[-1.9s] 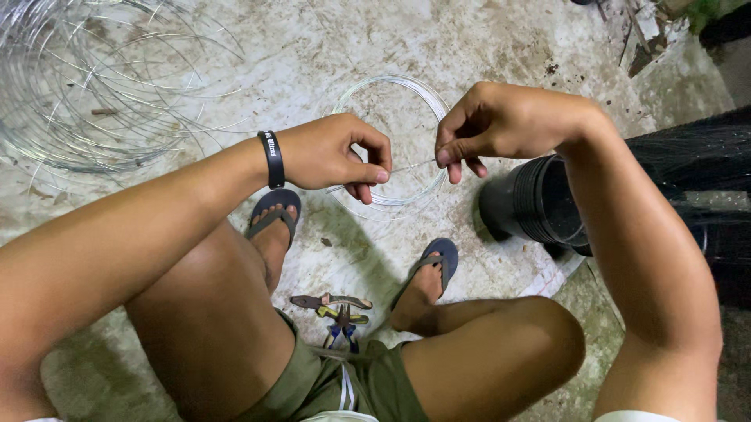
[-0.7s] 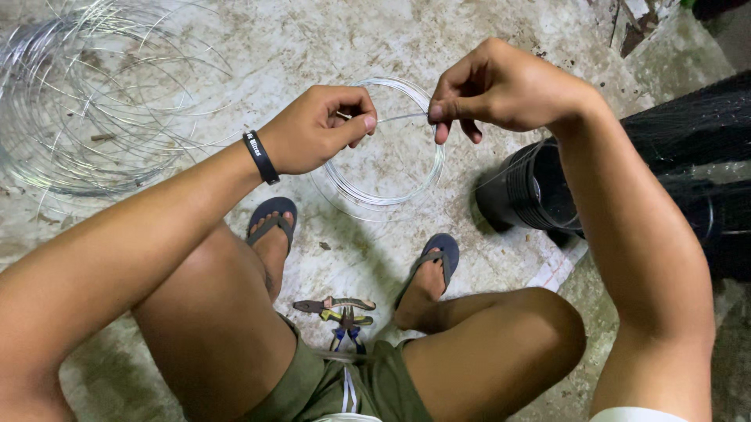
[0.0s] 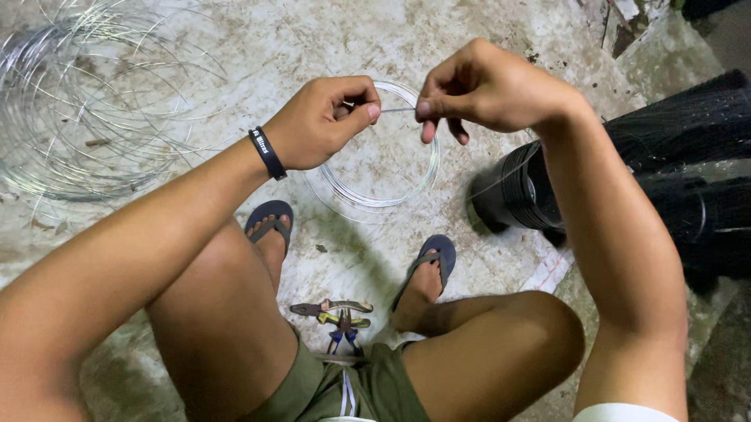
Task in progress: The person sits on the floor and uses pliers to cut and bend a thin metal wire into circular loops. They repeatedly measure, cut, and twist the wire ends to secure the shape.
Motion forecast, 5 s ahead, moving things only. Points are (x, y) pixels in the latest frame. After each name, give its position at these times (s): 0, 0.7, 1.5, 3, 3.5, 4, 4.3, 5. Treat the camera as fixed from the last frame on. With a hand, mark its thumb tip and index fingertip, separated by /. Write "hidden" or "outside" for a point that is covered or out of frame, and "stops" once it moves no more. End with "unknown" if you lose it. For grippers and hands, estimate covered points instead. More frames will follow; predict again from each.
thin metal wire strand: (398, 110) (416, 125) (433, 128) (433, 127) (430, 149) (433, 140) (432, 150) (434, 148)
left hand: (377, 114)/(372, 122) (412, 128)/(403, 133) (422, 127)/(412, 134) (404, 126)/(393, 130) (422, 148)/(414, 151) (410, 136)/(401, 139) (415, 147)/(405, 149) (410, 142)/(400, 144)
right hand: (421, 110)/(422, 122) (422, 128)/(423, 138) (446, 127)/(446, 140) (469, 134)/(463, 143) (436, 151)/(435, 161) (460, 151)/(453, 159) (451, 155)/(447, 162) (459, 159)/(452, 165)

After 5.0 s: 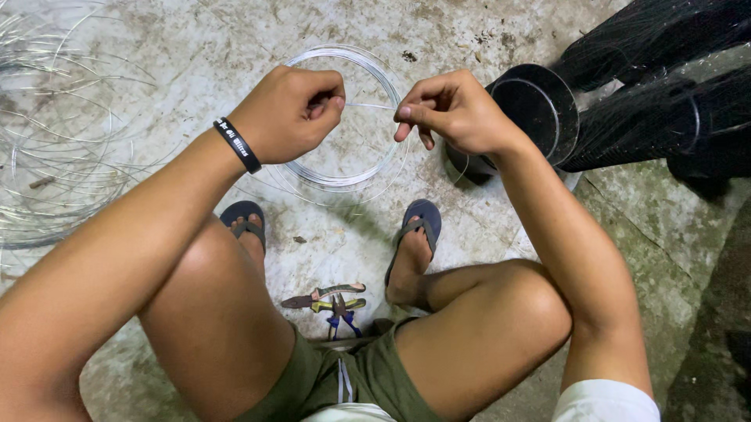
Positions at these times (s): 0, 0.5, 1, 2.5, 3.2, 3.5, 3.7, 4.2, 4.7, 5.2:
thin metal wire strand: (371, 105) (370, 118) (371, 112) (368, 110) (377, 117) (374, 115) (375, 118) (377, 122) (375, 122) (373, 129)
left hand: (338, 105)/(329, 109) (359, 116)/(348, 122) (350, 112)/(342, 117) (350, 111)/(342, 116) (369, 120)/(364, 124) (358, 116)/(351, 120) (359, 118)/(351, 122) (367, 123)/(362, 126) stops
right hand: (402, 112)/(399, 120) (382, 120)/(380, 130) (394, 118)/(393, 127) (387, 116)/(384, 127) (382, 121)/(382, 131) (390, 121)/(388, 131) (391, 122)/(388, 132) (385, 124)/(384, 133) (387, 124)/(385, 132) (379, 128)/(379, 137)

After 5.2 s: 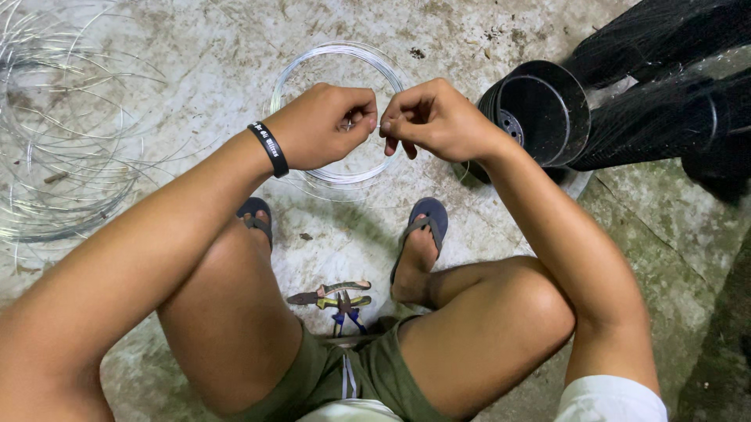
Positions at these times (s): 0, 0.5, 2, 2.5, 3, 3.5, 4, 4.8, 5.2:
thin metal wire strand: (379, 127) (380, 121) hidden hidden hidden (348, 115) (363, 105) (366, 97) (370, 103)
blue-handled pliers: (345, 311) hidden (337, 321) (328, 272) (327, 263) (345, 165) (345, 132) stops
left hand: (373, 124)/(363, 125) (353, 123)/(348, 122) unknown
right hand: (385, 127)/(384, 135) (405, 120)/(403, 106) (321, 329)/(345, 319) (323, 291)/(337, 262) (324, 271)/(331, 255) (328, 175)/(334, 145) (326, 140)/(331, 111) (323, 125)/(328, 108) (326, 125)/(332, 112)

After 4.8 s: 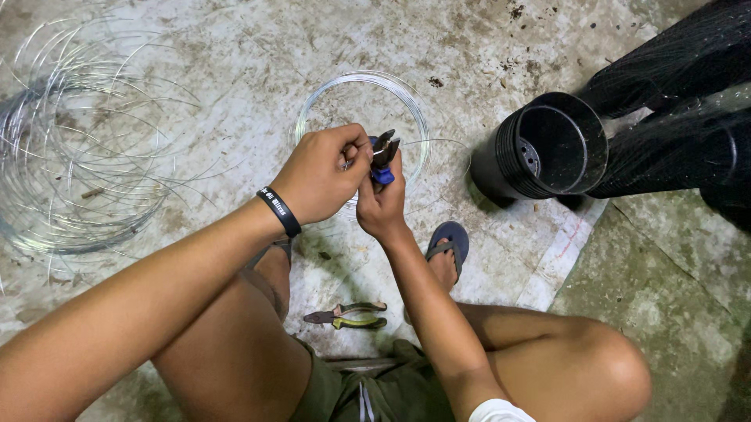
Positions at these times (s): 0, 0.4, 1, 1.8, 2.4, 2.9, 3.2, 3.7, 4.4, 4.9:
thin metal wire strand: (407, 142) (408, 145) (409, 150) (404, 141) (380, 149) (369, 151) (366, 152) (367, 151) (367, 150) (370, 139)
blue-handled pliers: (381, 163) (384, 166) (386, 170) (383, 161) (389, 158) (380, 160) (377, 161) (377, 160) (376, 159) (357, 159)
left hand: (369, 154)/(362, 155) (372, 159)/(362, 161) (373, 163)/(368, 160) (359, 144)/(354, 143) (333, 135)/(326, 137) (319, 127)/(316, 130) (312, 118)/(315, 137) (314, 109)/(325, 109) (337, 121)/(333, 125) (328, 120)/(336, 123)
right hand: (360, 163)/(365, 148) (363, 164)/(369, 151) (360, 162)/(367, 154) (358, 159)/(365, 151) (367, 157)/(374, 156) (358, 160)/(367, 161) (356, 160)/(364, 162) (355, 159)/(363, 160) (354, 160)/(363, 160) (339, 160)/(352, 163)

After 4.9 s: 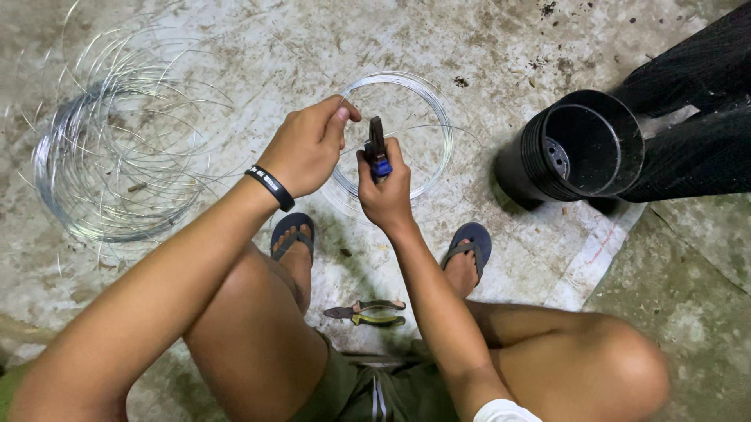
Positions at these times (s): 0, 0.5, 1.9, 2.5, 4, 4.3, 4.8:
thin metal wire strand: (390, 134) (385, 120) (403, 129) (378, 120) hidden (279, 65) (378, 95)
blue-handled pliers: (377, 154) (360, 150) (451, 145) (457, 145) (452, 131) (464, 135) (437, 138)
left hand: (347, 113)/(356, 117) (367, 129)/(366, 122) (373, 131)/(371, 134) (336, 116)/(346, 123) outside/(191, 0) (325, 30)/(332, 48) (378, 60)/(401, 68)
right hand: (359, 154)/(372, 158) (343, 157)/(359, 146) (437, 155)/(442, 119) (442, 153)/(442, 116) (435, 137)/(434, 104) (445, 141)/(449, 107) (420, 143)/(432, 103)

